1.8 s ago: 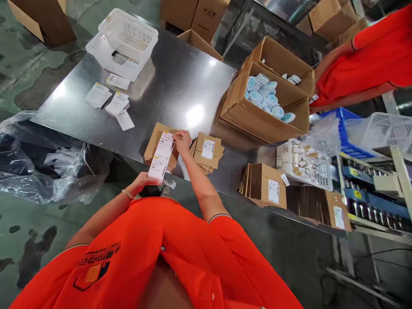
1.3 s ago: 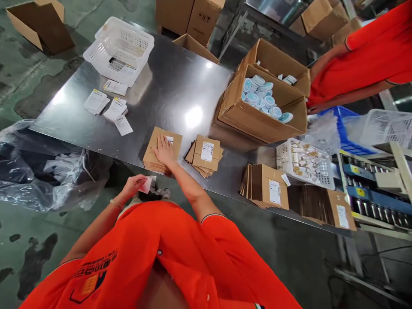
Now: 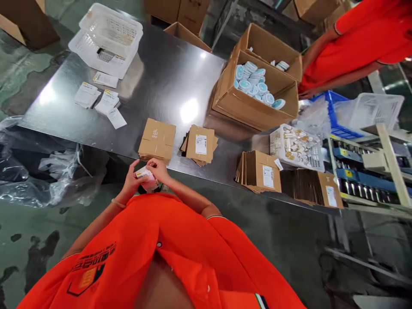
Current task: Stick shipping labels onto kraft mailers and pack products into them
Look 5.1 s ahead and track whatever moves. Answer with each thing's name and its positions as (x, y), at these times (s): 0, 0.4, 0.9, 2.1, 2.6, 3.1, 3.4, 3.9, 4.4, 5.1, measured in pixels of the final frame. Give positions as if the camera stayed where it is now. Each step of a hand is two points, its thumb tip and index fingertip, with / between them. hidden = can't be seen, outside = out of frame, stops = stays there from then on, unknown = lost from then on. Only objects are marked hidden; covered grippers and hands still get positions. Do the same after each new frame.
stack of shipping labels: (146, 178) (149, 173) (151, 167) (148, 168) (151, 171) (146, 179) (148, 172) (152, 164) (153, 167) (153, 170)
kraft mailer: (158, 139) (158, 139) (158, 139) hidden (202, 141) stops
kraft mailer: hidden hidden hidden hidden (157, 141) (157, 141) (157, 141) (157, 141) (157, 141) (177, 138)
white shipping label: (144, 173) (148, 161) (149, 159) hidden (200, 140) stops
white shipping label: hidden hidden hidden hidden hidden (142, 172) (147, 166) (159, 139) (155, 138) (176, 137)
left hand: (148, 173)/(144, 164) (153, 168)/(149, 161) (154, 164)/(150, 156) (149, 158)/(147, 150) (156, 173)/(154, 163) (143, 168)/(141, 163) (153, 169)/(149, 164) (158, 171)/(156, 169) unknown

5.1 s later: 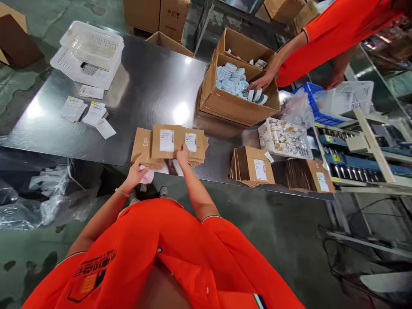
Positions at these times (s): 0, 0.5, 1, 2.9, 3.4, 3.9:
stack of shipping labels: (147, 176) (135, 182) (141, 180) (141, 175) (142, 176) (136, 185)
kraft mailer: (168, 142) (194, 143) (194, 143) (194, 143) hidden hidden
kraft mailer: (144, 146) (144, 146) (144, 146) (164, 143) (194, 143) (194, 143)
white shipping label: (167, 141) (194, 142) (194, 142) (194, 142) hidden hidden
white shipping label: hidden hidden (137, 174) (164, 142) (194, 142) (194, 142)
left hand: (148, 167)/(146, 159) (131, 168)/(127, 166) (144, 177)/(140, 170) (149, 165)/(149, 156) (144, 179)/(142, 167) (135, 178)/(132, 171)
right hand: (174, 147)/(173, 146) (139, 186)/(143, 184) (138, 172)/(139, 172) (170, 150)/(174, 145) (169, 166)/(171, 160) (135, 178)/(135, 174)

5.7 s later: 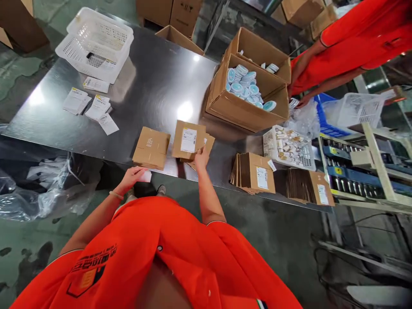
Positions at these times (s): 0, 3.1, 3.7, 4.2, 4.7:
stack of shipping labels: (145, 176) (136, 182) (144, 180) (145, 176) (134, 181)
white shipping label: hidden (134, 178) (142, 173) (153, 147) (156, 145)
left hand: (149, 173)/(148, 170) (126, 170)/(126, 168) (149, 178)/(146, 174) (152, 181)/(148, 179) (137, 181)/(133, 184)
right hand: (197, 148)/(199, 144) (134, 176)/(136, 172) (146, 170)/(146, 172) (159, 138)/(159, 139) (160, 139)/(162, 130)

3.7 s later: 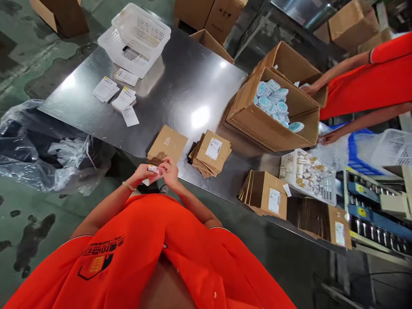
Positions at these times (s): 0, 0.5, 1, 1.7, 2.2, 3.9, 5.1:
stack of shipping labels: (153, 176) (155, 172) (144, 175) (149, 175) (156, 166) (154, 166) hidden
white shipping label: (153, 169) (167, 145) (171, 144) (170, 144) (170, 145) hidden (166, 146)
left hand: (159, 175)/(156, 171) (161, 179)/(157, 175) (146, 176)/(142, 177) (162, 161)/(163, 152) (164, 160)/(163, 151) (157, 159)/(157, 148) (165, 164)/(163, 150)
right hand: (157, 167)/(157, 169) (176, 138)/(175, 138) (176, 139)/(179, 131) (177, 138)/(176, 138) (175, 139)/(175, 135) unknown

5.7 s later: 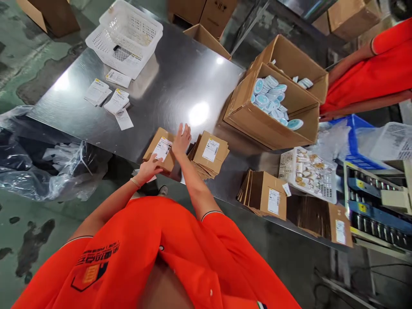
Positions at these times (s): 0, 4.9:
left hand: (160, 169)/(161, 159) (151, 174)/(147, 167)

